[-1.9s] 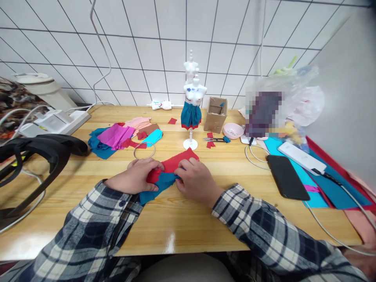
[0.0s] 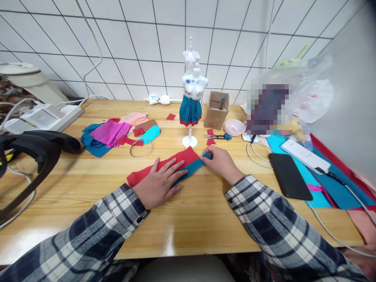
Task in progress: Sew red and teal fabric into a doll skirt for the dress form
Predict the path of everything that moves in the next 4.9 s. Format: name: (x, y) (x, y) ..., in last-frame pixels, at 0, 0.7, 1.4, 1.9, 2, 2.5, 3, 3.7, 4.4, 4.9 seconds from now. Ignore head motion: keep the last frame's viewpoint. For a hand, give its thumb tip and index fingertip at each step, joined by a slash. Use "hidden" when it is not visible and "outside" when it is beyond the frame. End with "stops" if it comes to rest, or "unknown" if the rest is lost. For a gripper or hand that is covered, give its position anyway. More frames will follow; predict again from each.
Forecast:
red and teal fabric strip: (170, 168) (171, 168) (163, 175) (174, 168) (176, 166) (174, 166) (179, 172) stops
left hand: (180, 186)/(188, 172) (180, 187)/(187, 172) (132, 156)/(136, 140) (191, 158)/(182, 141) (190, 159)/(182, 141) (189, 168)/(189, 150) (188, 160)/(186, 163) (189, 162)/(190, 165) (191, 164)/(192, 164) (195, 167)/(195, 155)
right hand: (203, 158)/(204, 158) (198, 159)/(205, 146) (203, 157)/(203, 154) (201, 158)/(200, 157) (201, 156)/(200, 155) (201, 163)/(196, 165) (203, 168)/(196, 164) (206, 168)/(193, 158) (197, 175)/(194, 160) (199, 166)/(199, 165)

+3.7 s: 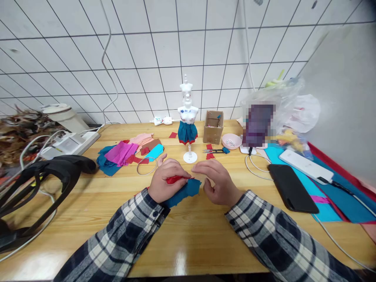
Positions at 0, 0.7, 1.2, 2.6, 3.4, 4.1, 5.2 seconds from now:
black thread snips: (214, 151) (214, 151) (214, 151) (201, 172) (198, 175) stops
left hand: (188, 177)/(189, 180) (190, 179)/(191, 180) (194, 181)/(194, 170) (185, 170)/(183, 168) (189, 173)/(186, 172) (190, 173)/(187, 172) (192, 178)/(190, 176)
right hand: (204, 182)/(191, 174) (195, 189)/(192, 175) (197, 181)/(196, 180) (204, 171)/(203, 181) (201, 173)/(199, 183) (199, 174)/(201, 185) (198, 176)/(200, 187)

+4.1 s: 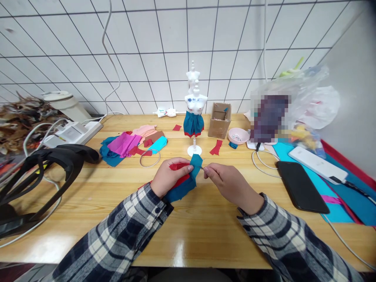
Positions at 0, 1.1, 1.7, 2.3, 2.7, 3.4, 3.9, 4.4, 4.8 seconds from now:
red and teal fabric strip: (181, 183) (182, 185) (182, 186) (182, 187) (182, 187) (184, 186) (155, 176) (165, 175) (172, 175)
black thread snips: (204, 168) (203, 171) (202, 172) (202, 173) (201, 173) (204, 168) (203, 175) (224, 160) (233, 163)
small teal fabric offcut: hidden hidden hidden hidden hidden hidden (199, 180) (220, 162) (221, 163)
left hand: (195, 167)/(191, 165) (197, 171)/(194, 170) (198, 171)/(194, 170) (199, 173)/(195, 172) (199, 174)/(195, 173) (201, 172)/(199, 172) (137, 140)/(149, 144) unknown
right hand: (205, 168)/(206, 179) (203, 170)/(205, 182) (203, 170)/(204, 181) (202, 172)/(204, 182) (201, 172)/(204, 183) (204, 168)/(209, 178) (203, 179)/(202, 176) (210, 164)/(210, 156) (191, 177)/(190, 173)

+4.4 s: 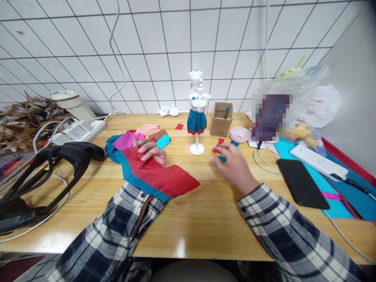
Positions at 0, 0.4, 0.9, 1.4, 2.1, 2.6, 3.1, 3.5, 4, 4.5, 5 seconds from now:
red and teal fabric strip: (170, 171) (175, 171) (185, 169) (191, 165) (189, 164) (189, 167) (191, 168) stops
black thread snips: (226, 156) (235, 159) (235, 159) (235, 159) (225, 160) (225, 157) (225, 161) (216, 169) stops
right hand: (213, 161)/(213, 153) (194, 172)/(194, 169) (199, 172)/(196, 160) (207, 160)/(201, 162) (225, 164)/(222, 162) (223, 160)/(220, 156) (225, 158)/(222, 162) (216, 165)/(218, 175) (213, 167)/(218, 176) stops

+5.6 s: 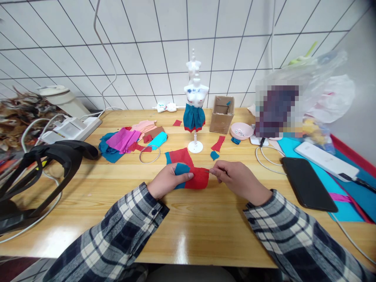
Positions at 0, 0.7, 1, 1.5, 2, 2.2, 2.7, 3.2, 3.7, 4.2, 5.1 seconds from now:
left hand: (196, 175)/(183, 180) (196, 175)/(183, 181) (197, 176)/(184, 181) (197, 177)/(185, 182) (198, 176)/(186, 182) (198, 174)/(187, 181) (197, 172)/(187, 180) (197, 173)/(190, 179) (197, 174)/(191, 180) (197, 174)/(193, 179) (197, 174)/(195, 177)

